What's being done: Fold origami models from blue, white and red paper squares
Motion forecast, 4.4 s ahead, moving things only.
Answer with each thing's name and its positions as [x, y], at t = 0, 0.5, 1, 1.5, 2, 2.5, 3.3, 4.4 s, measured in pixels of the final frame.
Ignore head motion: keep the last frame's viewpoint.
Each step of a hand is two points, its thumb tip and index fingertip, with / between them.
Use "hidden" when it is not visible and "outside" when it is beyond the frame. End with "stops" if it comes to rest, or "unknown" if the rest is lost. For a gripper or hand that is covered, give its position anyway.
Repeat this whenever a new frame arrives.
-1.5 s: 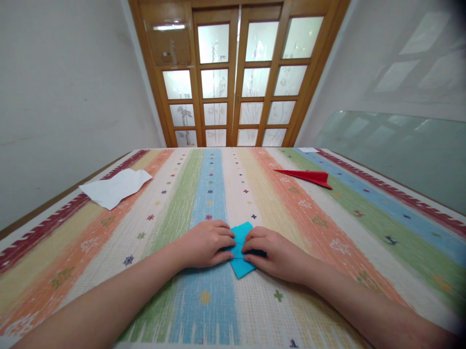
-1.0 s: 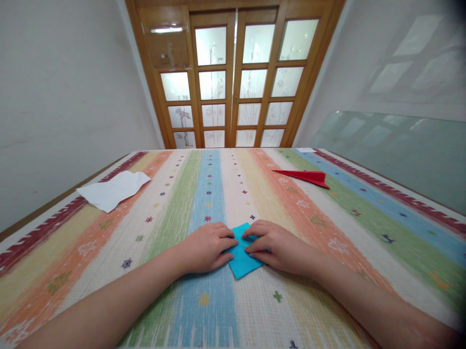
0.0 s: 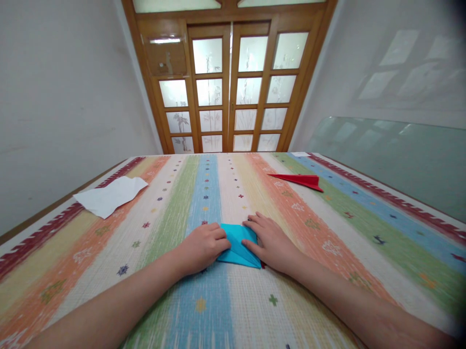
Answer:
blue origami paper: [237, 243] [238, 242] [236, 237] [231, 244] [233, 252] [236, 258] [237, 265] [237, 256]
left hand: [228, 248]/[228, 249] [230, 252]/[235, 250] [225, 236]/[228, 226] [230, 235]/[230, 225] [232, 240]/[234, 233] [227, 242]/[233, 239] [235, 247]/[235, 239] [228, 230]/[218, 239]
right hand: [244, 242]/[243, 224] [244, 240]/[242, 231] [245, 233]/[250, 237] [242, 237]/[247, 230] [238, 246]/[238, 235] [243, 240]/[241, 241] [237, 246]/[239, 253] [245, 232]/[251, 243]

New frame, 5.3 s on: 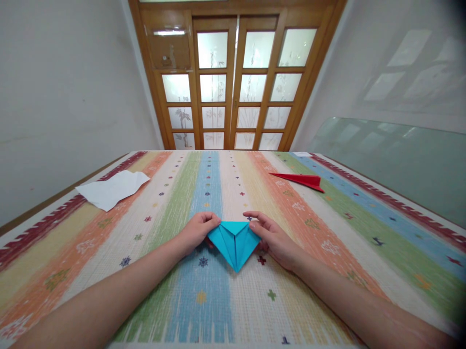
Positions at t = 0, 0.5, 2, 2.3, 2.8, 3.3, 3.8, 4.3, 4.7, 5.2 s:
blue origami paper: [235, 241] [236, 245] [237, 241] [235, 235] [235, 231] [234, 229] [234, 231] [239, 239] [241, 245] [232, 245]
left hand: [225, 218]/[217, 227] [226, 219]/[219, 229] [231, 229]/[232, 225] [230, 227]/[229, 220] [228, 232]/[231, 215] [220, 232]/[228, 211] [220, 234]/[228, 212] [222, 218]/[236, 224] [231, 227]/[234, 221] [225, 221]/[225, 217]
right hand: [248, 224]/[245, 217] [245, 226]/[244, 228] [247, 222]/[243, 218] [244, 230]/[241, 217] [243, 236]/[242, 221] [251, 236]/[245, 224] [250, 234]/[252, 226] [248, 224]/[247, 226] [247, 225]/[245, 227] [256, 226]/[238, 227]

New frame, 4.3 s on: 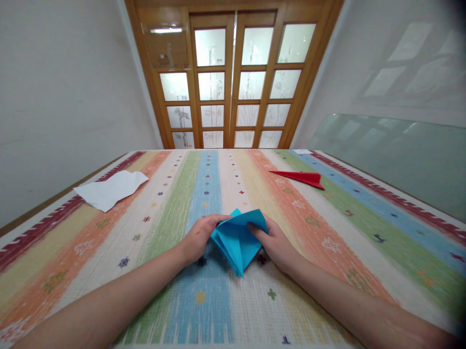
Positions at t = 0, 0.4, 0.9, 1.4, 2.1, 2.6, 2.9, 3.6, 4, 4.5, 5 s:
blue origami paper: [238, 238] [240, 244] [231, 244] [231, 237] [232, 236] [232, 234] [233, 236] [228, 246] [230, 246] [232, 254] [228, 272]
left hand: [220, 218]/[235, 223] [229, 227]/[233, 221] [223, 220]/[224, 216] [219, 222]/[215, 221] [229, 229]/[229, 221] [230, 238]/[230, 218] [231, 237]/[233, 224] [228, 240]/[239, 238] [230, 240]/[240, 218] [229, 234]/[232, 204] [228, 221]/[230, 216]
right hand: [247, 223]/[246, 225] [246, 224]/[244, 226] [254, 225]/[237, 226] [248, 229]/[237, 221] [244, 231]/[235, 221] [245, 225]/[235, 217] [243, 229]/[234, 219] [241, 232]/[230, 224] [242, 229]/[231, 227] [237, 238]/[231, 226] [234, 258]/[228, 244]

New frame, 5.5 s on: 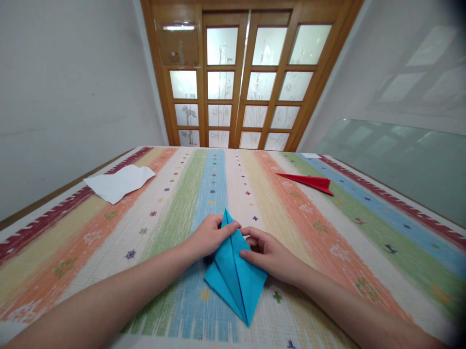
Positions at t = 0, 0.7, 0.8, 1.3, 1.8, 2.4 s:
blue origami paper: [235, 267] [231, 257] [234, 254] [239, 245] [239, 231] [241, 225]
left hand: [241, 224]/[240, 231] [225, 205]/[228, 213] [230, 211]/[230, 212] [241, 233]/[241, 229] [237, 221]/[235, 216] [237, 217]/[234, 211]
right hand: [239, 252]/[234, 239] [238, 249]/[239, 245] [240, 245]/[241, 244] [245, 240]/[247, 238] [242, 243]/[243, 228] [256, 243]/[248, 240]

